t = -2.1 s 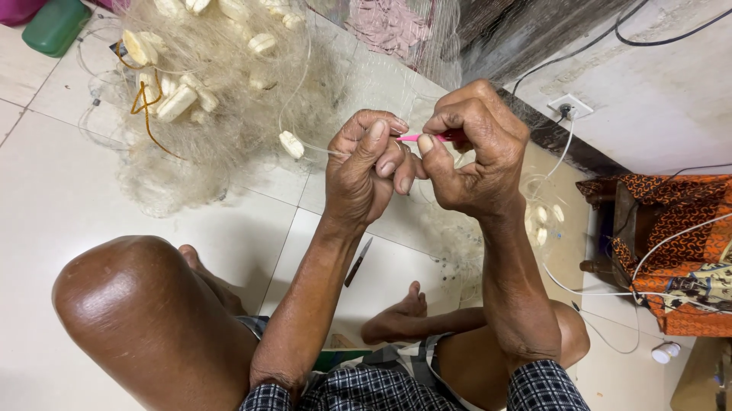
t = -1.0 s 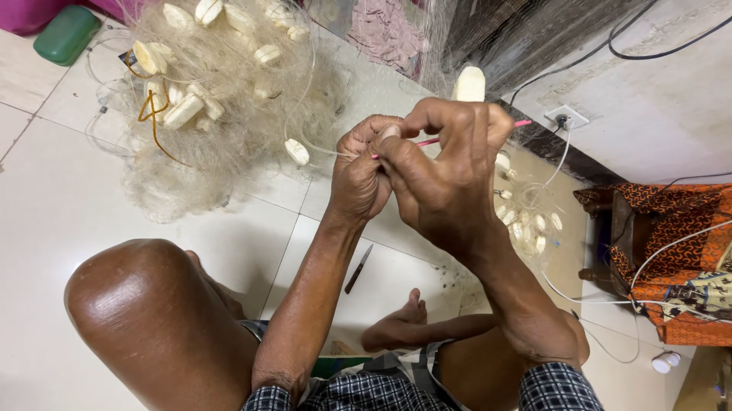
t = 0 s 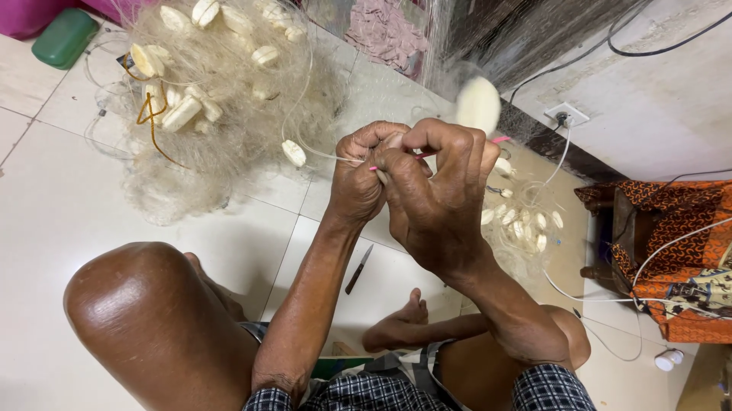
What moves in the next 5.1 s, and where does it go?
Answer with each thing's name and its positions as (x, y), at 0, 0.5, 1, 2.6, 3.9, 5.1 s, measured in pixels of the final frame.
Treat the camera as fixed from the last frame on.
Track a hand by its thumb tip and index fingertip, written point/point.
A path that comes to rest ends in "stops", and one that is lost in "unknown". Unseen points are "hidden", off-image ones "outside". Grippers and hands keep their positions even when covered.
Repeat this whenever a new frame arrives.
pink netting needle: (428, 154) (367, 219) (535, 268) (611, 316) (478, 169) (471, 161)
left hand: (400, 142)/(410, 143) (397, 140)/(412, 139) (394, 139)/(409, 138) (398, 149)/(417, 133) (402, 154)/(419, 135) (403, 160)/(423, 145)
right hand: (384, 160)/(379, 159) (328, 282)/(335, 294) (569, 263)/(571, 261) (655, 317)/(668, 334) (452, 136)/(438, 118) (441, 128)/(446, 128)

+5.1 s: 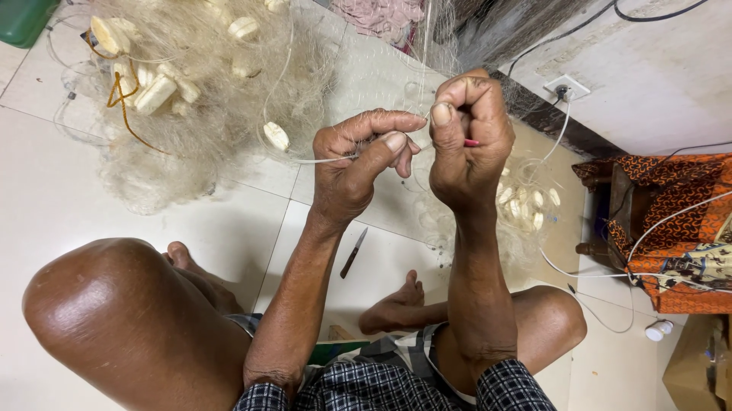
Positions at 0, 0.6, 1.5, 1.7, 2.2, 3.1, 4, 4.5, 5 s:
pink netting needle: (470, 143) (477, 163) (552, 257) (555, 259) (567, 239) (498, 181) (493, 154) stops
clear fishing net with white floats: (345, 158) (344, 160) (342, 155) (343, 155) (341, 154) (337, 149) stops
left hand: (395, 143)/(417, 126) (397, 140)/(413, 124) (389, 144)/(412, 126) (391, 144)/(413, 126) (387, 142)/(407, 128) (389, 139)/(399, 130) (386, 137)/(395, 123) (388, 139)/(395, 127) (384, 135)/(389, 131)
right hand: (437, 106)/(442, 106) (440, 155)/(457, 116) (609, 265)/(573, 268) (657, 261)/(621, 270) (507, 238)/(519, 247) (574, 96)/(562, 139) (578, 72)/(581, 106) (581, 80)/(576, 115) (568, 77)/(569, 113)

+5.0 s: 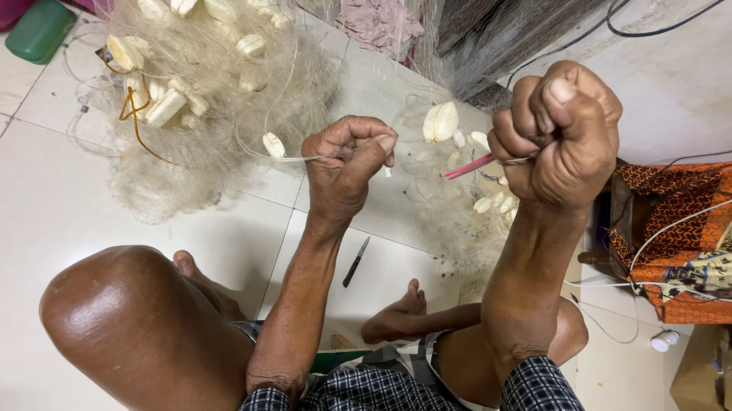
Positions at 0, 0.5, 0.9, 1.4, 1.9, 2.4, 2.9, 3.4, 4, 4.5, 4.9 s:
pink netting needle: (488, 160) (532, 176) (568, 161) (469, 91) (453, 79) (443, 86) (345, 167) (516, 208) (545, 275) (496, 315) (434, 342)
clear fishing net with white floats: (336, 158) (331, 153) (322, 148) (321, 149) (321, 153) (324, 153) (325, 142) (323, 140) (300, 141) (285, 135) (283, 138)
left hand: (385, 142)/(390, 138) (372, 145)/(383, 131) (356, 138)/(361, 127) (353, 138)/(358, 130) (355, 148)/(363, 137) (363, 148)/(370, 139) (374, 146)/(376, 126) (356, 126)/(365, 121) (334, 123)/(343, 119) (321, 112)/(332, 100) (314, 113)/(331, 96)
right hand: (558, 88)/(560, 121) (574, 121)/(567, 99) (637, 97)/(606, 80) (470, 81)/(453, 102) (411, 73)/(407, 70) (407, 92)/(404, 80) (294, 218)/(302, 224) (483, 204)/(491, 173) (507, 269)/(506, 254) (460, 319)/(445, 305) (407, 344)/(387, 336)

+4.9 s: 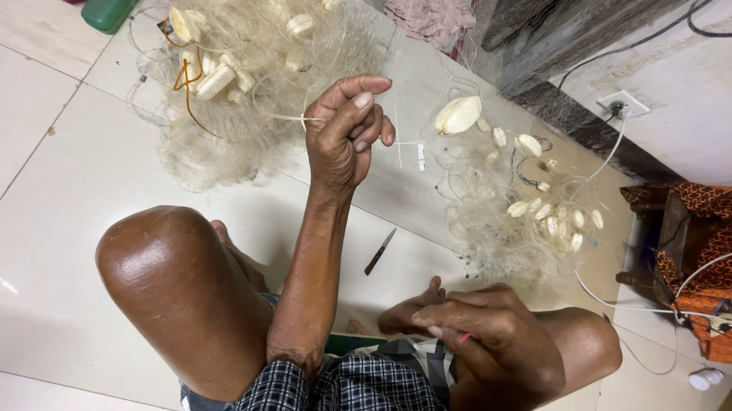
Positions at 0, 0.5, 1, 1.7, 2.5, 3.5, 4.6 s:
pink netting needle: (467, 336) (459, 324) (458, 331) (451, 338) (377, 325) (363, 327) (437, 93)
clear fishing net with white floats: (332, 120) (333, 119) (333, 121) (331, 123) (328, 130) (326, 134) (337, 133)
left hand: (365, 96)/(383, 80) (377, 101)/(387, 91) (376, 102)/(384, 83) (373, 102)/(379, 85) (385, 115)/(377, 91) (382, 112)/(375, 97) (378, 104)/(379, 95)
right hand: (438, 335)/(418, 324) (415, 345)/(392, 334) (415, 352)/(394, 339) (414, 374)/(378, 357) (336, 365)/(318, 347) (321, 367)/(311, 358) (435, 105)/(420, 62)

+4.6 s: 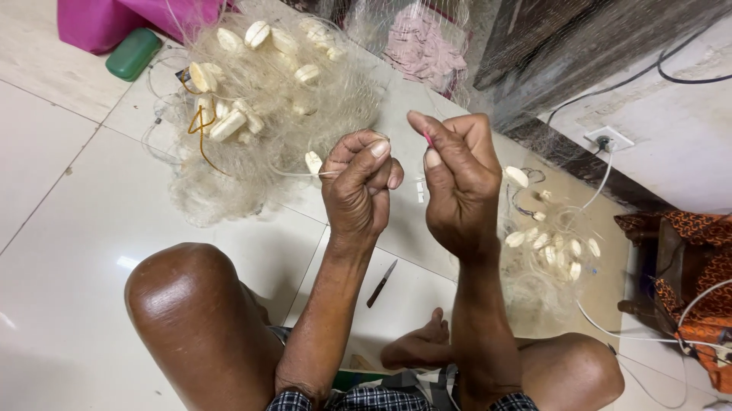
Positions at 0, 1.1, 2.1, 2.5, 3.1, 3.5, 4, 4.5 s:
pink netting needle: (430, 139) (412, 136) (470, 144) (496, 148) (516, 161) (613, 226) (597, 278) (546, 306)
clear fishing net with white floats: (341, 172) (352, 171) (352, 173) (355, 176) (349, 166) (347, 162) (351, 158) (351, 156)
left hand: (378, 147)/(379, 139) (399, 148)/(398, 142) (400, 149)/(403, 140) (407, 148)/(407, 138) (398, 143)/(400, 136) stops
right hand: (429, 150)/(414, 114) (423, 139)/(432, 127) (426, 162)/(428, 167) (446, 150)/(442, 143) (505, 132)/(474, 137) (662, 205)/(619, 200) (568, 269)/(566, 265) (519, 290)/(513, 284)

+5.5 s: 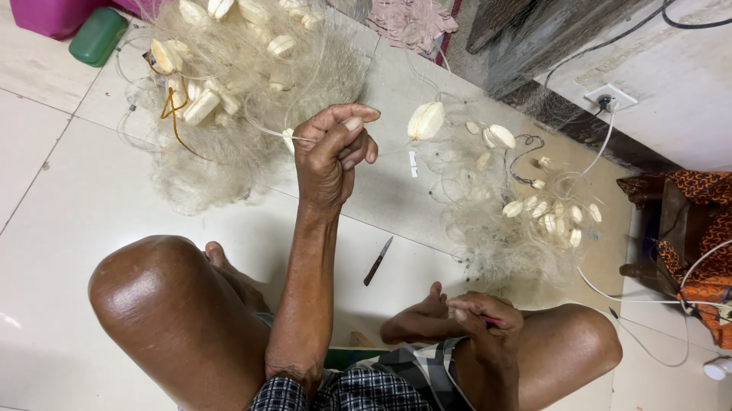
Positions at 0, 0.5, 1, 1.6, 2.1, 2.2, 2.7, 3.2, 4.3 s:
pink netting needle: (489, 321) (490, 325) (482, 336) (417, 362) (398, 361) (404, 358) (383, 361) (396, 370) (388, 120)
clear fishing net with white floats: (320, 140) (328, 149) (327, 152) (311, 160) (302, 152) (299, 153) (305, 153) (305, 147) (309, 157)
left hand: (356, 123)/(370, 112) (378, 139)/(381, 118) (375, 135)/(377, 121) (359, 131)/(354, 116) (337, 131)/(333, 117) (334, 130)/(330, 116) (352, 133)/(347, 118) (338, 120)/(334, 111) (346, 128)/(346, 122)
right hand: (457, 316)/(453, 303) (462, 326)/(455, 314) (441, 337)/(437, 325) (376, 391)/(363, 384) (360, 387)/(343, 380) (364, 384)/(348, 375) (337, 395)/(323, 386) (369, 352)/(353, 341) (366, 96)/(368, 82)

